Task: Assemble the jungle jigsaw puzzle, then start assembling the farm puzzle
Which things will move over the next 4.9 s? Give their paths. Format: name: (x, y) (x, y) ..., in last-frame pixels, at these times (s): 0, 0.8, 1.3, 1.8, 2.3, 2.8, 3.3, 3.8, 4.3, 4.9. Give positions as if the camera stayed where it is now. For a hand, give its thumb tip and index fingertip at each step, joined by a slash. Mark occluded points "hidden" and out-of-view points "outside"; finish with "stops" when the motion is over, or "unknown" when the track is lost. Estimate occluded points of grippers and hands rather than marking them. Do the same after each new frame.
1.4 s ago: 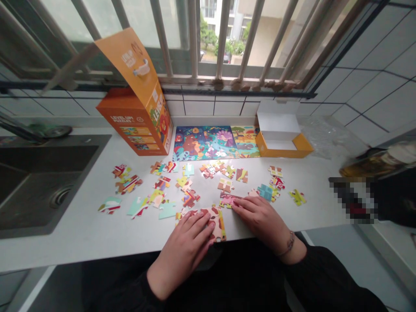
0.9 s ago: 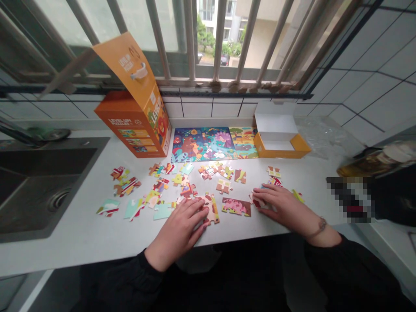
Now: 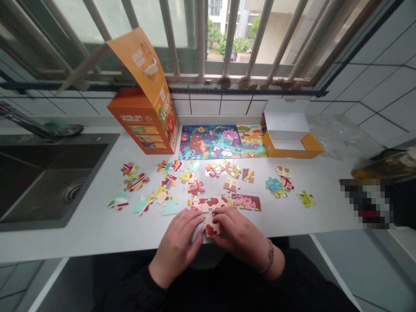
pink puzzle piece with brown cow spots: (212, 229) (210, 224) (208, 228) (208, 234) (210, 231) (232, 237) (228, 236) (226, 236) (218, 238) (215, 226)
left hand: (201, 231)/(206, 221) (206, 232)/(209, 223) (209, 242)/(209, 229) (198, 251)/(212, 238) (201, 250)/(213, 240) (229, 251)/(235, 250) (225, 250)/(232, 248) (221, 251)/(229, 247) (209, 243)/(210, 221) (209, 220)/(213, 213)
right hand: (215, 230)/(214, 226) (222, 229)/(219, 222) (225, 226)/(220, 222) (235, 223)/(227, 219) (240, 220)/(233, 217) (244, 220)/(236, 217) (240, 222)/(232, 220) (237, 239)/(232, 234) (224, 234)/(222, 228) (232, 222)/(228, 222)

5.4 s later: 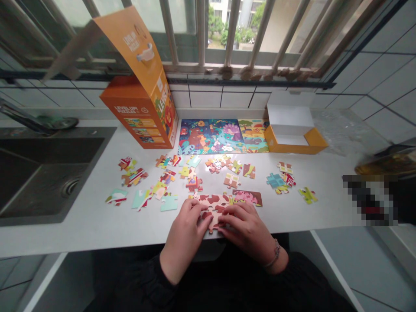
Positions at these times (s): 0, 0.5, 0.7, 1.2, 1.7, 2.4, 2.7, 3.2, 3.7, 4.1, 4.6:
joined cow puzzle section: (211, 203) (211, 203) (211, 203) (213, 204) (228, 207) (224, 205) (222, 199) (227, 191) (221, 189) stops
joined pink pig puzzle section: (248, 198) (248, 198) (248, 198) (245, 195) (266, 194) stops
pink puzzle piece with brown cow spots: (213, 220) (212, 217) (211, 217) (213, 217) (228, 219) (227, 211) (227, 207) (226, 201) hidden hidden hidden
tan fence puzzle piece: (232, 180) (232, 180) (232, 180) (232, 180) (232, 180) (232, 180) (269, 162) stops
brown puzzle piece with green stripe: (250, 171) (250, 171) (250, 171) (250, 171) (250, 171) (250, 171) (250, 171) (249, 169) (224, 210) (209, 204) (208, 202)
left hand: (208, 214)/(209, 212) (209, 230)/(210, 214) (209, 228)/(211, 215) (206, 230)/(218, 216) (227, 241)/(235, 220) (223, 234)/(230, 215) (224, 226)/(229, 209) (217, 208)/(222, 198) (212, 212)/(208, 202) (209, 207)/(200, 205) (205, 204)/(201, 201)
right hand: (221, 228)/(220, 222) (221, 225)/(219, 221) (221, 226)/(218, 221) (250, 208)/(238, 200) (257, 193)/(253, 190) (241, 179)/(242, 179) (271, 162)/(274, 164) (253, 174)/(253, 168) (225, 200)/(221, 195) (226, 194)/(223, 193) (225, 209)/(219, 204)

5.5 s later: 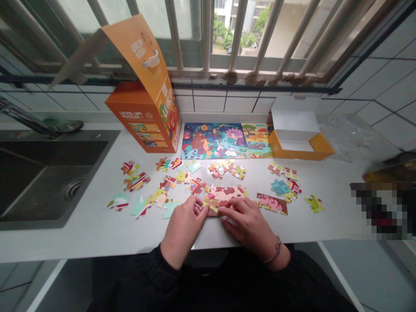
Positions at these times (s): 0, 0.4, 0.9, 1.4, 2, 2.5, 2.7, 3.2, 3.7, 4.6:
brown puzzle piece with green stripe: (211, 209) (209, 208) (209, 213) (210, 214) (215, 214) (213, 214) (211, 217) (274, 230) (286, 219) (288, 218)
left hand: (204, 207)/(202, 208) (205, 208)/(204, 204) (204, 202)/(212, 202) (212, 225)/(207, 214) (208, 222)/(214, 212) (207, 223)/(211, 213) (207, 221)/(206, 222) (281, 241)/(263, 231) (280, 238)/(279, 213) (283, 240)/(280, 215)
right hand: (226, 220)/(219, 211) (227, 219)/(221, 208) (228, 218)/(222, 208) (229, 216)/(223, 207) (234, 214)/(225, 207) (233, 216)/(223, 209) (249, 210)/(241, 204) (278, 228)/(274, 219) (287, 216)/(283, 212) (287, 222)/(287, 216)

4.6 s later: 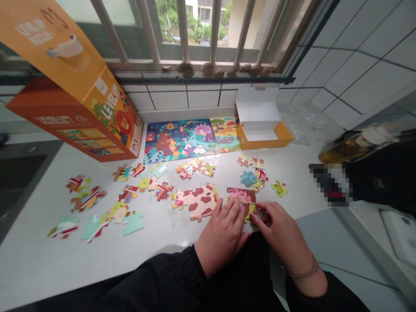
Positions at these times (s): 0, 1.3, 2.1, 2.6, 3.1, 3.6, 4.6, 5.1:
brown puzzle piece with green stripe: (250, 212) (267, 214) hidden hidden hidden (266, 216) stops
light blue puzzle piece: (248, 179) (248, 179) (243, 174) (221, 176) stops
left hand: (250, 233)/(248, 208) (222, 228)/(226, 215) (204, 230)/(206, 213) (205, 232)/(206, 214) (140, 239)/(145, 227) (93, 238)/(92, 229) (113, 253)/(131, 240) (91, 252)/(98, 238)
right hand: (254, 214)/(254, 208) (271, 210)/(269, 204) (245, 176)/(242, 167) (216, 177)/(218, 179) (171, 190)/(169, 189) (135, 231)/(138, 230) (177, 239)/(170, 241) unknown

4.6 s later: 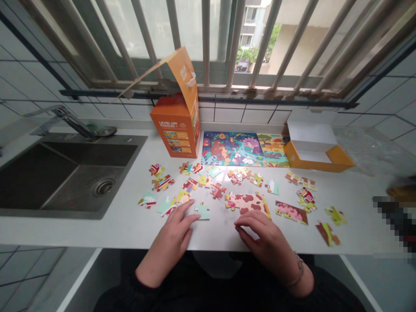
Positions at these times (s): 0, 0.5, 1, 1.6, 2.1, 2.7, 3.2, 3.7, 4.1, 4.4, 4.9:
green and orange puzzle piece: (157, 184) (157, 184) (156, 184) (155, 184) (145, 180) (140, 184) (192, 200) (226, 230) (224, 226) (222, 225) (203, 220)
left hand: (188, 225)/(200, 219) (169, 220)/(171, 211) (156, 188)/(159, 179) (165, 189)/(158, 186) (146, 176)/(141, 178) (137, 181)/(135, 179) (190, 199)/(192, 193) (225, 234)/(225, 229) (197, 205)/(200, 192) (185, 194)/(188, 185) (202, 184)/(206, 177)

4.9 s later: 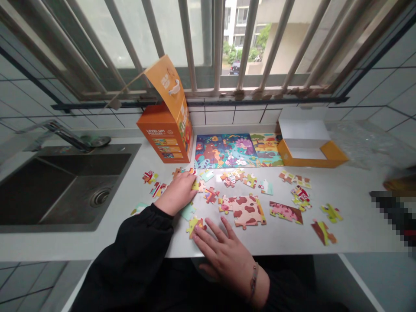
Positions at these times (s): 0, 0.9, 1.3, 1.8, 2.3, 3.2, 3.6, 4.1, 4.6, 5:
green puzzle piece with pink and brown cow patch: (197, 185) (231, 232) (225, 216) (226, 216) (230, 219) (229, 237) (229, 239) (252, 204) (243, 204) (237, 194)
left hand: (195, 190)/(198, 182) (228, 230)/(225, 236) (222, 213)/(226, 217) (224, 212)/(226, 212) (228, 221)/(224, 223) (222, 232)/(226, 232) (223, 230)/(231, 232) (238, 230)/(244, 213) (237, 237)/(242, 219) (237, 237)/(242, 219)
right hand: (200, 267)/(193, 237) (250, 241)/(244, 228) (239, 240)/(232, 230) (236, 238)/(229, 226) (245, 235)/(240, 223) (240, 247)/(237, 235) (240, 252)/(234, 243) (249, 213)/(254, 208) (254, 215)/(243, 212) (247, 208)/(236, 200)

